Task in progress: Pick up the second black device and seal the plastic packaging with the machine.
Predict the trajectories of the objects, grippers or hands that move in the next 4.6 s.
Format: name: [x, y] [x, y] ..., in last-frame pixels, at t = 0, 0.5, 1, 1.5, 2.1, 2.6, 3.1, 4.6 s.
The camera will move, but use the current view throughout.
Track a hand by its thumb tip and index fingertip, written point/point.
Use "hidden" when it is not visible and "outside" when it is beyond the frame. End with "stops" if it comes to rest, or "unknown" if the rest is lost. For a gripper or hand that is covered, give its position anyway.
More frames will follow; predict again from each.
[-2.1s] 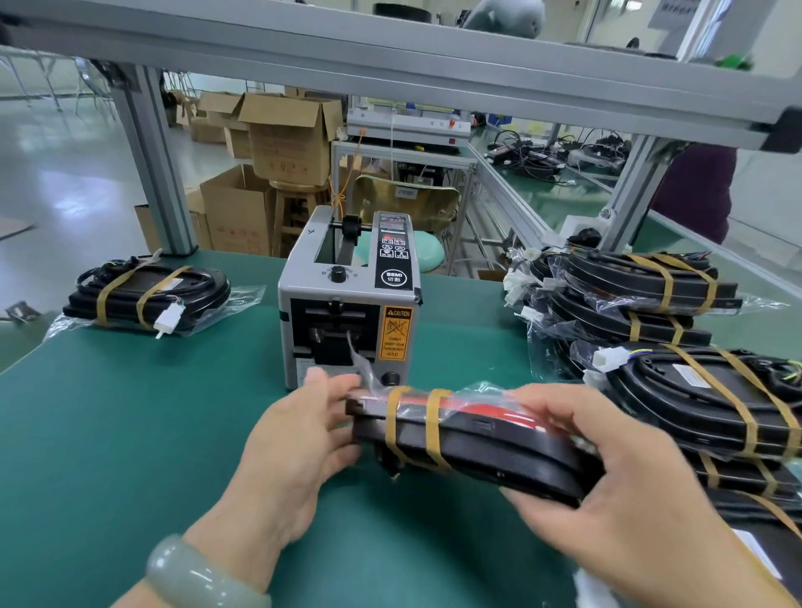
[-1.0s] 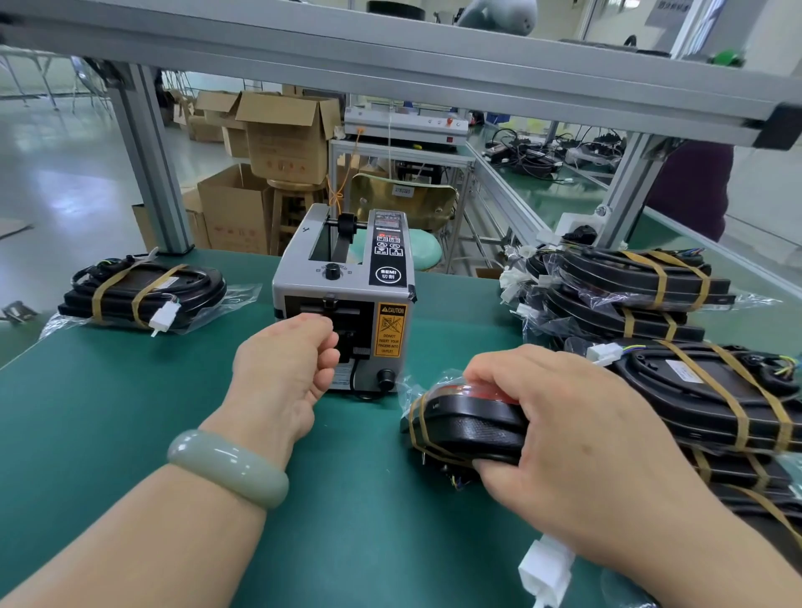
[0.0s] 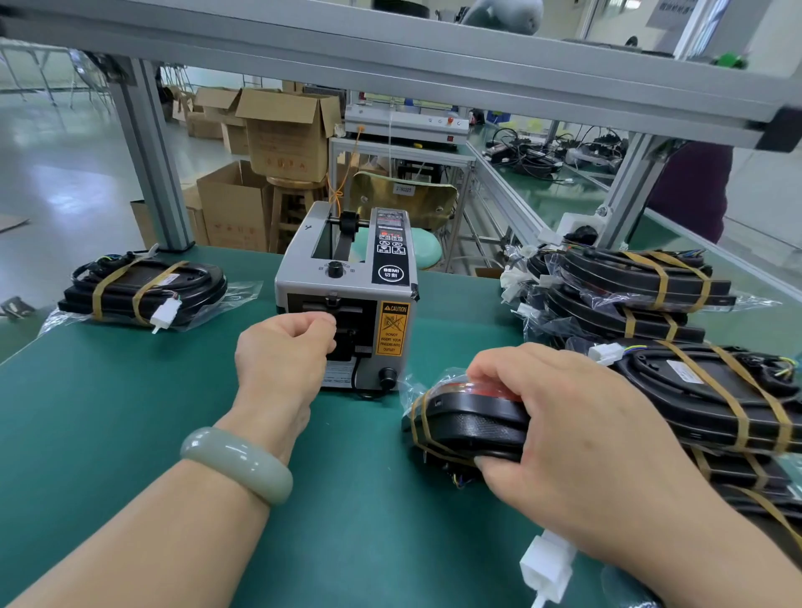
black and red lamp in plastic wrap: [472, 424] [477, 431] [481, 436] [481, 437] [482, 437] [484, 434] [481, 445] [490, 460]
small piece of black tape: hidden [358, 339] [335, 339] hidden hidden [333, 331] [443, 428] [456, 431]
left hand: [328, 311]/[332, 317] [349, 343]/[352, 345] [329, 344]/[331, 355] [267, 320]/[279, 319] [322, 316]/[324, 328] [322, 331]/[329, 341] [436, 433]/[445, 439] [445, 416]/[461, 431]
right hand: [488, 462]/[472, 398] [496, 471]/[481, 406] [499, 482]/[483, 409] [498, 481]/[481, 410] [501, 482]/[485, 408] [498, 475]/[488, 408] [474, 481]/[490, 402] [464, 496]/[500, 414]

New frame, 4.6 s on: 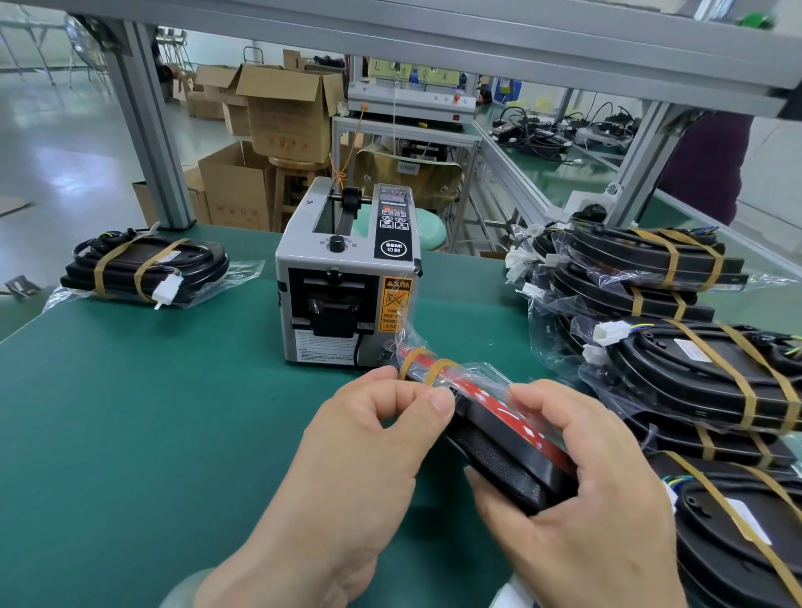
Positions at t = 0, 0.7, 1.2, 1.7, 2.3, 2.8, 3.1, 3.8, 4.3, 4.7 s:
black and red lamp in plastic wrap: [491, 432] [489, 437] [490, 438] [482, 414] [467, 381] [463, 390] [482, 390] [464, 404] [468, 399] [481, 408]
small piece of black tape: hidden hidden hidden hidden hidden hidden hidden hidden [337, 297] [399, 340]
left hand: [447, 388]/[462, 404] [446, 391]/[458, 408] [473, 390]/[426, 367] [408, 381]/[409, 347] [420, 409]/[437, 331] [428, 406]/[449, 329] [392, 381]/[416, 317] [332, 295]/[333, 305] [326, 300]/[332, 306] [412, 324]/[399, 359]
right hand: [464, 469]/[503, 387] [461, 466]/[499, 390] [457, 461]/[500, 390] [477, 459]/[498, 373] [478, 421]/[464, 318] [493, 388]/[478, 321] [451, 444]/[484, 332] [431, 451]/[456, 362] [432, 446]/[459, 358] [439, 459]/[475, 356]

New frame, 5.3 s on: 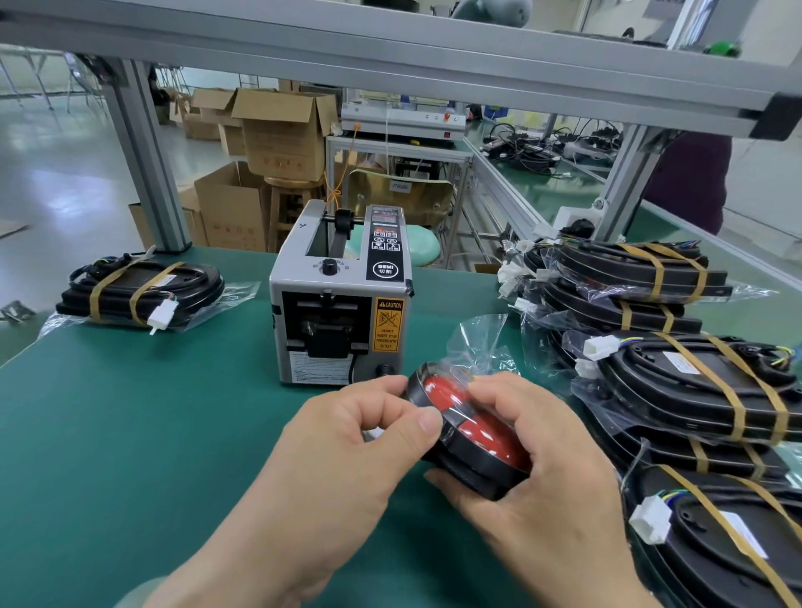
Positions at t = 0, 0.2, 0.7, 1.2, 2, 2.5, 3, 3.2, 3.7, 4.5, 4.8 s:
black and red lamp in plastic wrap: [470, 432] [469, 431] [467, 433] [469, 432] [466, 432] [465, 435] [469, 434] [466, 431] [458, 433] [436, 438] [420, 455]
left hand: [445, 409]/[451, 437] [440, 414]/[446, 441] [440, 421]/[444, 446] [439, 414]/[450, 440] [435, 414]/[442, 447] [441, 425]/[440, 439] [452, 409]/[412, 354] [420, 383]/[424, 363] [444, 397]/[425, 368] [400, 396]/[391, 385] [423, 359]/[379, 393]
right hand: [428, 479]/[460, 382] [425, 474]/[460, 382] [418, 469]/[457, 383] [423, 470]/[461, 381] [422, 466]/[458, 385] [421, 463]/[455, 389] [421, 473]/[457, 386] [422, 477]/[452, 384] [417, 482]/[440, 386] [443, 490]/[443, 401] [436, 524]/[387, 396]

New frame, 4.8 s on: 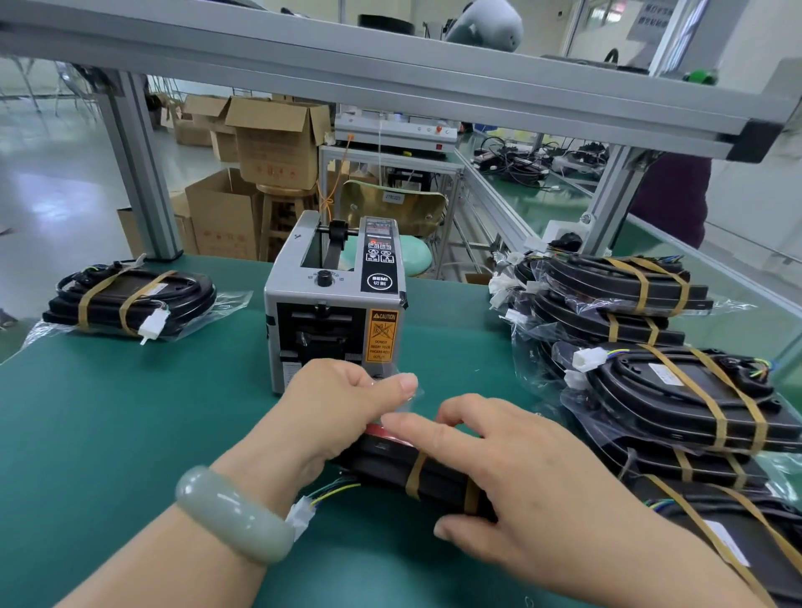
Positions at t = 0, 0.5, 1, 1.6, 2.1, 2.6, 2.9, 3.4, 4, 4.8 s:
black and red lamp in plastic wrap: [414, 466] [414, 458] [413, 462] [412, 462] [413, 461] [414, 461] [413, 462] [411, 462] [410, 460] [441, 469]
small piece of black tape: hidden hidden hidden [341, 367] [377, 439] [383, 440] [384, 441] hidden hidden hidden
left hand: [416, 370]/[373, 404] [320, 334]/[321, 346] [315, 322]/[313, 331] [334, 356]/[335, 380] [368, 429]/[377, 443] [374, 429]/[382, 446] [375, 427]/[383, 444] [380, 428]/[385, 432] [401, 433]/[355, 388] [383, 460]/[410, 394]
right hand: [429, 535]/[382, 408] [423, 530]/[390, 406] [425, 534]/[394, 416] [419, 525]/[392, 410] [413, 522]/[391, 399] [412, 525]/[393, 404] [415, 529]/[395, 408] [414, 530]/[391, 408] [408, 526]/[390, 399] [449, 584]/[466, 415]

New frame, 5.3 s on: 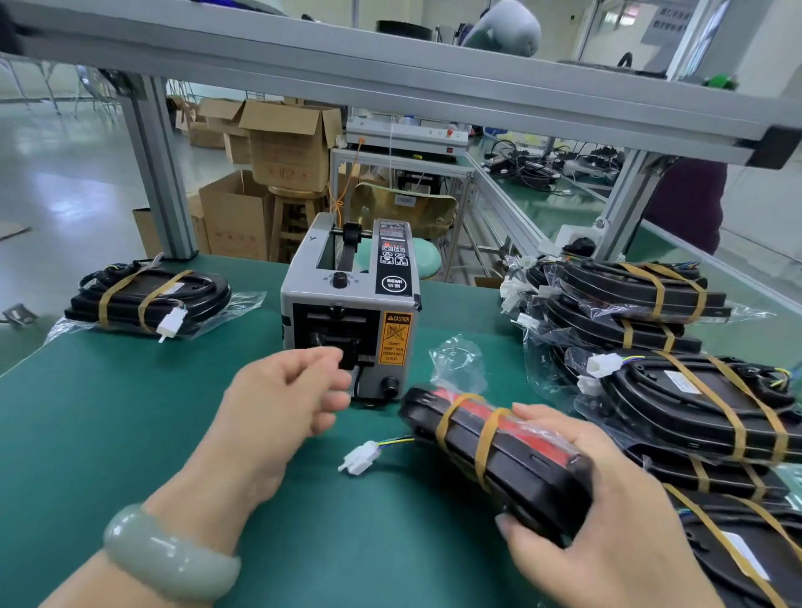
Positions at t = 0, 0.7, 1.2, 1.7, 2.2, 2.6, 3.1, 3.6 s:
black and red lamp in plastic wrap: [495, 458] [486, 440] [487, 443] [484, 460] [488, 467] [486, 468] [486, 467] [480, 457]
small piece of black tape: hidden hidden [340, 337] [469, 456] [489, 466] [492, 469] hidden hidden
left hand: [334, 359]/[340, 351] [330, 324]/[331, 335] [328, 340]/[336, 347] [461, 449]/[465, 445] [479, 450]/[493, 480] [483, 452]/[496, 471] [469, 441]/[456, 433] [531, 489]/[461, 416]
right hand: [504, 534]/[495, 424] [481, 511]/[486, 406] [482, 513]/[490, 407] [474, 528]/[454, 429] [472, 520]/[466, 416] [468, 516]/[466, 424] [469, 521]/[472, 410] [472, 522]/[473, 411]

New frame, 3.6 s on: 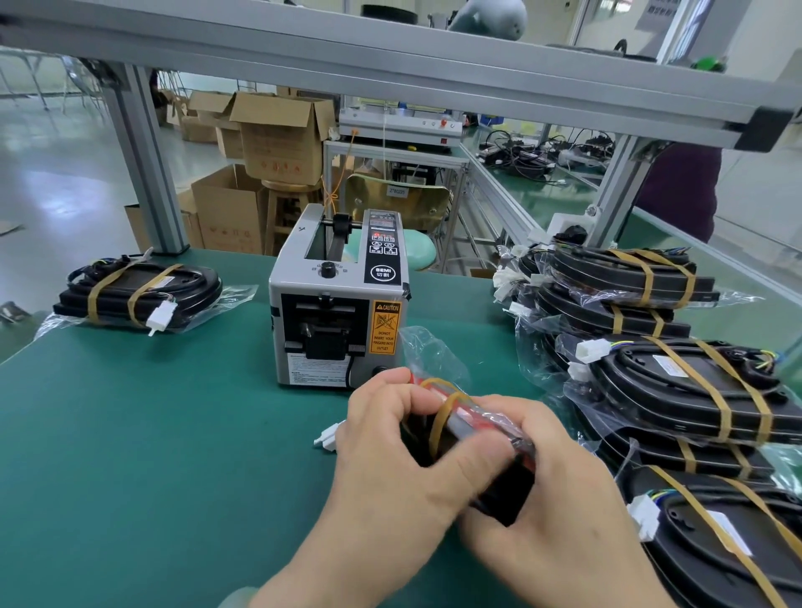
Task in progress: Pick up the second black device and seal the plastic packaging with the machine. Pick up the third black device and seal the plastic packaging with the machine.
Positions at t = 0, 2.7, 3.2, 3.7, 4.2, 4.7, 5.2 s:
black and red lamp in plastic wrap: [466, 441] [284, 324] [165, 347] [102, 359] [136, 302] [156, 283] [156, 283]
left hand: [514, 470]/[448, 401] [242, 366]/[273, 324] unknown
right hand: [458, 505]/[460, 396] [423, 463]/[427, 450] [430, 488]/[424, 482] [419, 505]/[418, 498] [427, 501]/[424, 491] [605, 404]/[626, 363] [757, 395]/[746, 413]

